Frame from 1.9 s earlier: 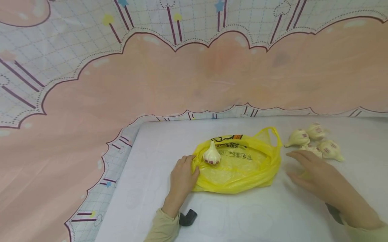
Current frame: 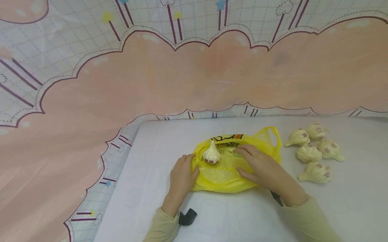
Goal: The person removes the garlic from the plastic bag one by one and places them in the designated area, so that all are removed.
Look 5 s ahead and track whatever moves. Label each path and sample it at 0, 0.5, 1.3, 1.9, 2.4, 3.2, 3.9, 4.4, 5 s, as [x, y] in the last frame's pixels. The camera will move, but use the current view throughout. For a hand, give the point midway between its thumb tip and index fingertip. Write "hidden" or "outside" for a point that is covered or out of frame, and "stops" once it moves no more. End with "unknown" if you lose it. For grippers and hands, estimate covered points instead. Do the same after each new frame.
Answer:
white garlic bulb with purple streaks: [212, 155] [212, 155] [212, 155] [211, 154] [210, 154] [210, 155] [213, 153] [222, 150] [231, 150]
right hand: [231, 160] [222, 160] [211, 160] [206, 159] [205, 157] [204, 158] [208, 157] [216, 155] [225, 155]

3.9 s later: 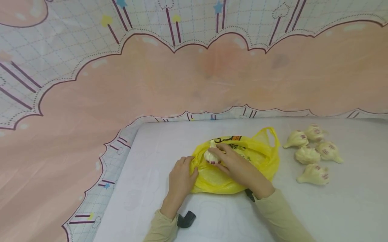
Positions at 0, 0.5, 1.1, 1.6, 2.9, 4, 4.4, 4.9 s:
white garlic bulb with purple streaks: [212, 155] [221, 152] [230, 152] [242, 150] [274, 148] [297, 145] [296, 149] [293, 152]
right hand: [207, 158] [215, 157] [223, 156] [235, 155] [267, 151] [289, 150] [289, 153] [285, 156]

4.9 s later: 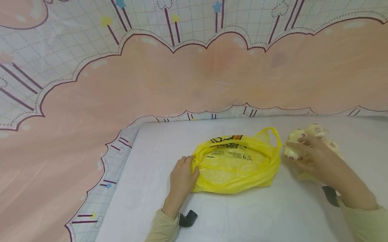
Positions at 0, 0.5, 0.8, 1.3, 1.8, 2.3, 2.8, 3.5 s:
white garlic bulb with purple streaks: [293, 150] [290, 152] [288, 152] [287, 152] [286, 151] stops
right hand: [286, 154] [282, 157] [280, 157] [278, 159] [278, 158] [278, 152] stops

